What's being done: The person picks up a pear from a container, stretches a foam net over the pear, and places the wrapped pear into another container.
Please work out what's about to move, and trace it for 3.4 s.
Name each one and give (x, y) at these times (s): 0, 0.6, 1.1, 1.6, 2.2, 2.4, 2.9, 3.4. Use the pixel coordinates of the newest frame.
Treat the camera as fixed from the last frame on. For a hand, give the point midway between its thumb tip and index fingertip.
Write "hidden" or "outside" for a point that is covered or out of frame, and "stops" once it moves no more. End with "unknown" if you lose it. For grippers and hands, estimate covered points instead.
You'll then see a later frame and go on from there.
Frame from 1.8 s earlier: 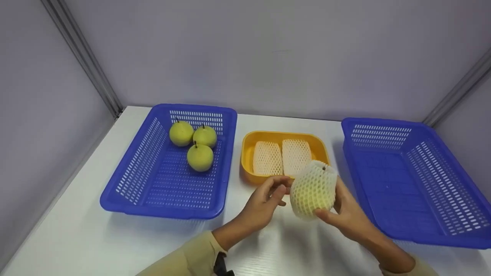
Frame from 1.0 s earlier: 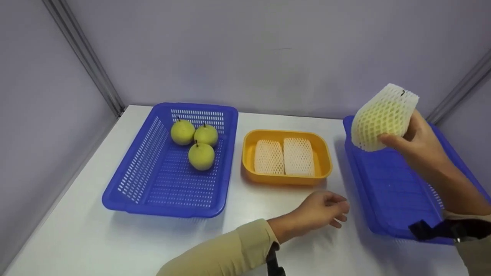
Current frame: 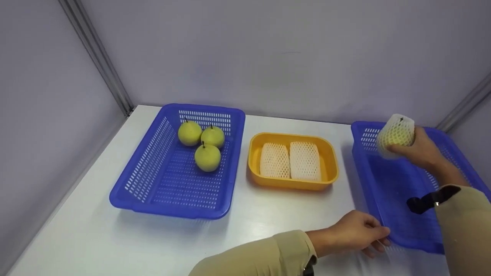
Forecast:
pear wrapped in white foam net: (396, 136) (378, 149) stops
left hand: (386, 233) (386, 233) (386, 234) (386, 234) (385, 233) (386, 233) (380, 238) (359, 213)
right hand: (394, 137) (379, 149) (374, 149) (374, 147) (374, 146) (377, 140) (386, 133) (386, 119)

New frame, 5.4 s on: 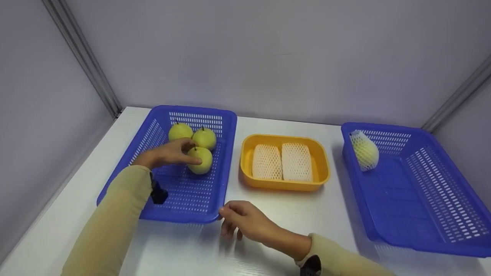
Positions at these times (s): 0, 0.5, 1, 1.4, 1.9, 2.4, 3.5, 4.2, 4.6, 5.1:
yellow-green pear: (199, 160) (201, 161) (202, 161) (201, 161) (199, 154) (195, 143) (224, 163) (269, 191) (271, 193) (278, 203)
left hand: (200, 153) (209, 157) (210, 160) (208, 158) (206, 149) (200, 136) (228, 156) (271, 185) (271, 185) (275, 194)
right hand: (220, 213) (217, 212) (217, 212) (218, 212) (219, 213) (243, 197) (281, 168) (280, 163) (276, 178) (282, 192)

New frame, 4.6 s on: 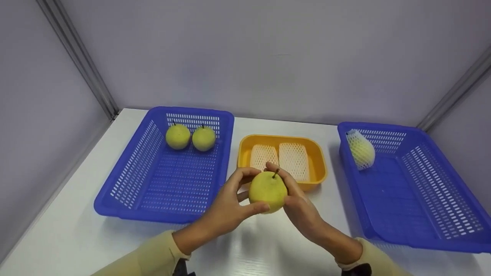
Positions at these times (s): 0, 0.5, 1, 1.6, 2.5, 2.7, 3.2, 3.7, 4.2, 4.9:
yellow-green pear: (268, 192) (275, 202) (281, 211) (282, 217) stops
left hand: (268, 184) (272, 193) (278, 202) (278, 209) (278, 207) (278, 207) (277, 201) (278, 159) (271, 121) (260, 153)
right hand: (273, 178) (279, 192) (283, 200) (282, 209) (306, 186) (310, 184) stops

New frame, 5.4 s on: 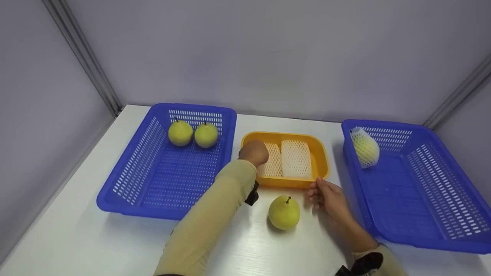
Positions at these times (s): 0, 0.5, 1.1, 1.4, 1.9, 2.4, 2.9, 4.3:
white foam net sleeve: (269, 160) (270, 157) (269, 151) (268, 144) (269, 141) (271, 141) (285, 141) (308, 189)
left hand: (262, 156) (261, 150) (259, 144) (255, 138) (258, 139) (259, 140) (273, 142) (294, 177)
right hand: (313, 181) (313, 181) (314, 181) (314, 181) (314, 181) (316, 182) (313, 180) (298, 180)

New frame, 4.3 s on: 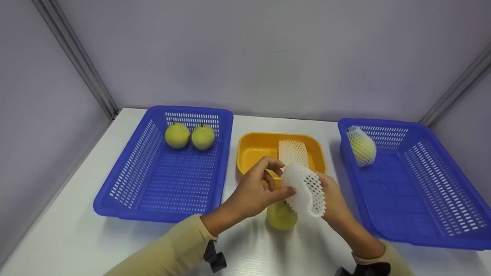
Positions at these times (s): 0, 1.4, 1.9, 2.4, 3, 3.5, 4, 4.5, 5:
white foam net sleeve: (304, 189) (289, 181) (285, 205) (285, 204) (285, 204) (284, 208) (283, 208) (284, 213) (285, 206)
left hand: (290, 178) (272, 183) (270, 205) (274, 199) (283, 205) (277, 214) (283, 202) (283, 207) (284, 197)
right hand: (295, 181) (303, 191) (298, 207) (299, 199) (289, 206) (288, 212) (289, 203) (289, 209) (289, 201)

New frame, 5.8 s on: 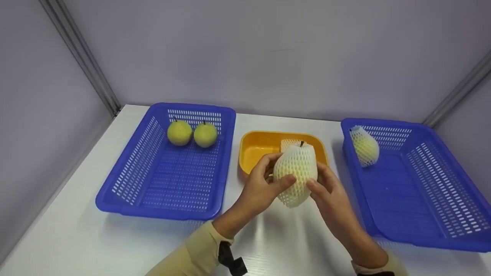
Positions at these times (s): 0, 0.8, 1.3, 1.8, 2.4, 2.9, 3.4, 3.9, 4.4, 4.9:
yellow-green pear: (295, 173) (299, 172) (299, 171) (300, 167) (299, 168) (299, 166) stops
white foam net sleeve: (296, 173) (299, 172) (299, 171) (301, 166) (299, 167) (300, 166) stops
left hand: (291, 162) (288, 160) (288, 162) (281, 158) (287, 161) (284, 158) (283, 159) (288, 164) (283, 162) (282, 161)
right hand: (306, 168) (314, 167) (314, 168) (317, 167) stops

